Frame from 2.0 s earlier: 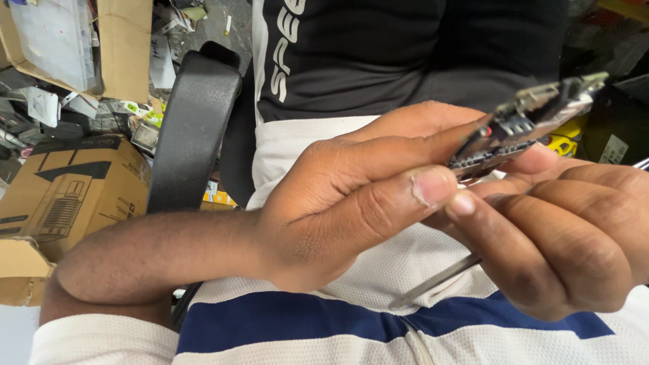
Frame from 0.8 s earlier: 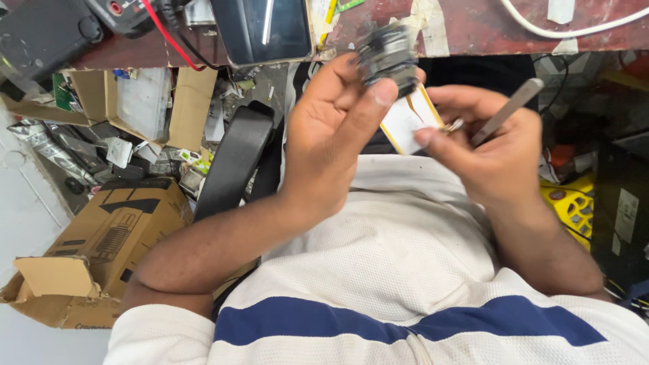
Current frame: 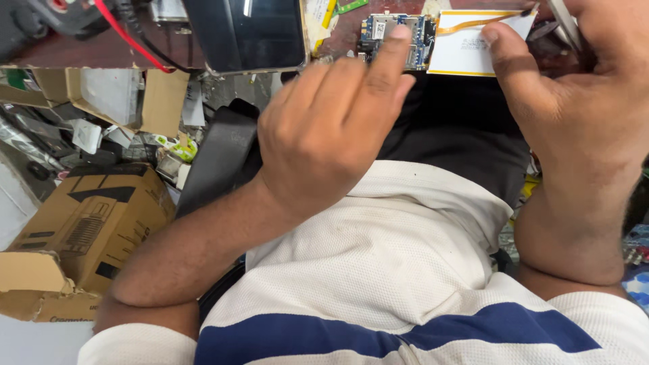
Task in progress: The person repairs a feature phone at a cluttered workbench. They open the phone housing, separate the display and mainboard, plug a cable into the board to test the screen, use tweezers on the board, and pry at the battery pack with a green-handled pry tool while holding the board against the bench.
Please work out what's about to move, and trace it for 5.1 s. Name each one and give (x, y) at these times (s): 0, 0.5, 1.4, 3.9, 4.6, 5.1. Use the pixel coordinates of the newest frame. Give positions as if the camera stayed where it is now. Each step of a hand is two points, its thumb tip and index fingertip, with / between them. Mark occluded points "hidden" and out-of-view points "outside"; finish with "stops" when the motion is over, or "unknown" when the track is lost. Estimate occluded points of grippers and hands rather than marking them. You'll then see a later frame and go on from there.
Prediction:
phone mainboard with attached white-backed display: (446, 43) (449, 45) (455, 42) (427, 38) (447, 37) (441, 42)
metal tweezers: (566, 25) (591, 111) (524, 97) outside hidden hidden
green-handled pry tool: hidden hidden hidden outside (388, 103) (415, 192)
left hand: (398, 84)/(400, 30) (394, 75)/(398, 37) (388, 67)/(402, 13) (408, 74)/(405, 22) (417, 67)/(419, 2) (397, 76)/(406, 6)
right hand: (517, 68)/(545, 45) (561, 93)/(603, 76) (537, 118)/(571, 126) unknown

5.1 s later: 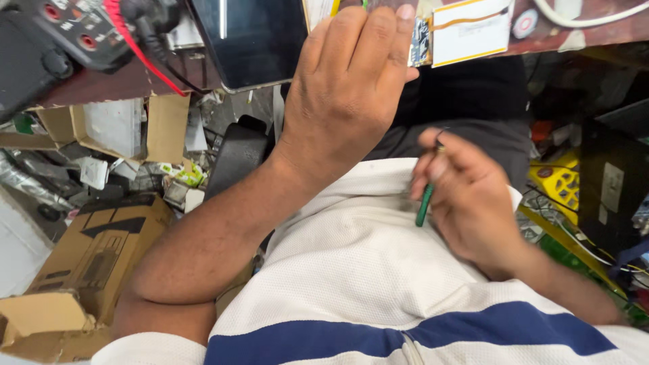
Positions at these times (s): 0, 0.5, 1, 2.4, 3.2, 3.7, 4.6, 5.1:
green-handled pry tool: (430, 185) (585, 176) (483, 125) (485, 124) (491, 120) (493, 122) (495, 129) (494, 131)
left hand: (401, 74)/(405, 8) (400, 83)/(398, 24) (400, 79)/(398, 20) (392, 73)/(396, 19) (385, 65)/(393, 26) (388, 65)/(396, 27) (383, 77)/(392, 39) (382, 78)/(394, 35)
right hand: (437, 162)/(427, 136) (544, 193)/(531, 175) (458, 106)/(477, 84) (461, 117)/(481, 101) (468, 117)/(488, 103) (468, 121)/(491, 108) stops

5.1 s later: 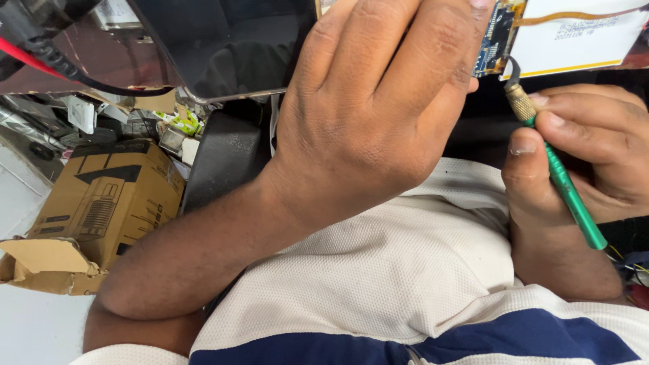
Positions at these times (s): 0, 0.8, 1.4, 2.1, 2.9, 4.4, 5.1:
green-handled pry tool: (552, 159) (550, 164) (552, 165) (556, 164) (548, 164) (540, 146) (546, 155)
left hand: (416, 81)/(445, 19) (415, 78)/(442, 24) (411, 76)/(443, 15) (409, 76)/(433, 40) (414, 72)/(437, 30) (466, 92)/(480, 17) (447, 86)/(473, 43)
right hand: (512, 134)/(546, 125) (509, 140)/(539, 131) (512, 139)/(546, 130) (518, 135)/(554, 126) (513, 133)/(537, 130) (505, 114)/(529, 98) (513, 129)/(546, 117)

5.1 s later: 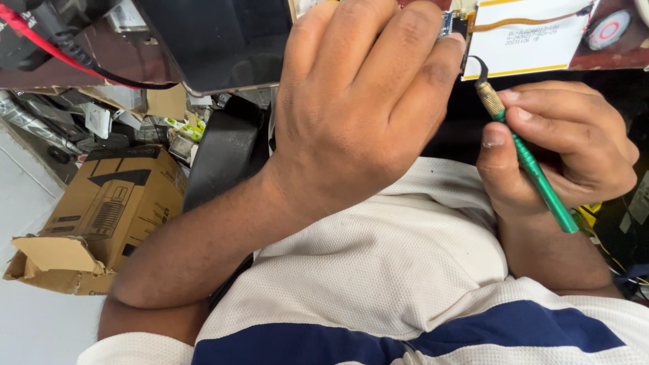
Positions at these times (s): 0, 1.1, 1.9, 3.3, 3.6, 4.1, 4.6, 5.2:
phone mainboard with attached white-backed display: (482, 39) (482, 35) (482, 35) (481, 32) (476, 30) (484, 12) (478, 9) (474, 15)
green-handled pry tool: (521, 150) (520, 148) (525, 146) (514, 142) (590, 162) (505, 91) (509, 78) (511, 84)
left hand: (417, 81)/(435, 42) (417, 71)/(434, 39) (406, 41)/(419, 19) (398, 43)/(422, 7) (397, 38)/(418, 14) (393, 48)/(411, 18) (389, 39)/(410, 11) (365, 60)/(381, 8)
right hand: (490, 126)/(519, 115) (484, 119)/(513, 112) (494, 123)/(504, 113) (479, 106)/(501, 102) (503, 148)/(523, 110) (444, 148)/(474, 85) (433, 91)/(473, 83) (438, 90)/(468, 87)

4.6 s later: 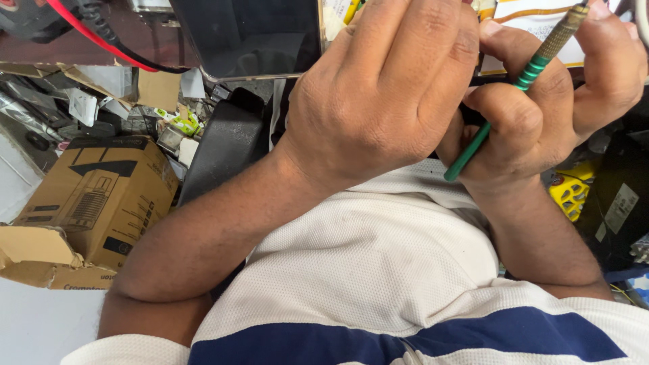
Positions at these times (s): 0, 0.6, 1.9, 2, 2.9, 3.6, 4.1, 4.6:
phone mainboard with attached white-backed display: (499, 15) (500, 21) (506, 51) stops
green-handled pry tool: (522, 85) (526, 91) (590, 204) (587, 206) (536, 162) (609, 194) (613, 194) (607, 184)
left hand: (416, 38)/(441, 12) (400, 56)/(423, 5) (371, 39)/(381, 11) (370, 40)/(377, 17) (339, 67)/(329, 71) (375, 89)/(369, 35) (338, 113)/(352, 59) (356, 133)/(400, 91)
right hand: (446, 94)/(486, 88) (453, 93)/(483, 91) (593, 158)/(607, 186) (581, 157)/(595, 183) (469, 137)/(470, 152) (590, 124)/(583, 158) (551, 132)/(553, 160) (555, 120)/(595, 142)

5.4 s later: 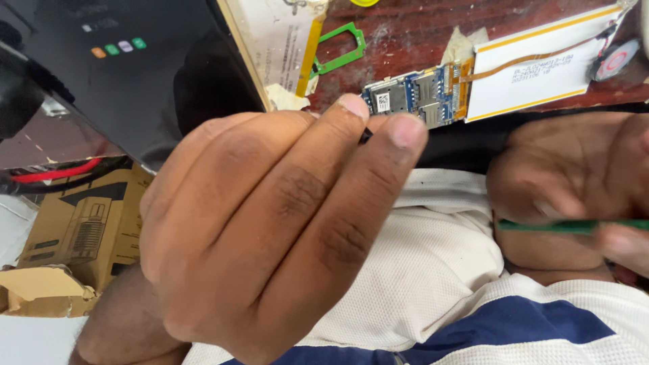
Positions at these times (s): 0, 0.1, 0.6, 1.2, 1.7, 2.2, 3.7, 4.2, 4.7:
phone mainboard with attached white-backed display: (487, 83) (488, 79) (478, 63) (479, 67) (482, 66) (482, 65) (478, 69) stops
green-handled pry tool: (598, 226) (630, 235) (603, 230) (486, 195) (468, 190) (455, 186) (477, 192) (478, 189) (479, 187)
left hand: (354, 159)/(387, 115) (354, 148)/(379, 107) (376, 141)/(407, 64) (353, 121)/(364, 75) (370, 102)/(373, 65) (401, 91)/(398, 52) (350, 111)/(375, 71) (343, 108)/(371, 73) (352, 108)/(370, 72)
right hand: (594, 189)/(636, 206) (583, 214)/(611, 253) (603, 238)/(646, 251) (452, 189)/(476, 201) (441, 195)/(456, 193) (435, 193)/(445, 192) (446, 200)/(462, 198) (446, 197)/(463, 196) (446, 195)/(463, 195)

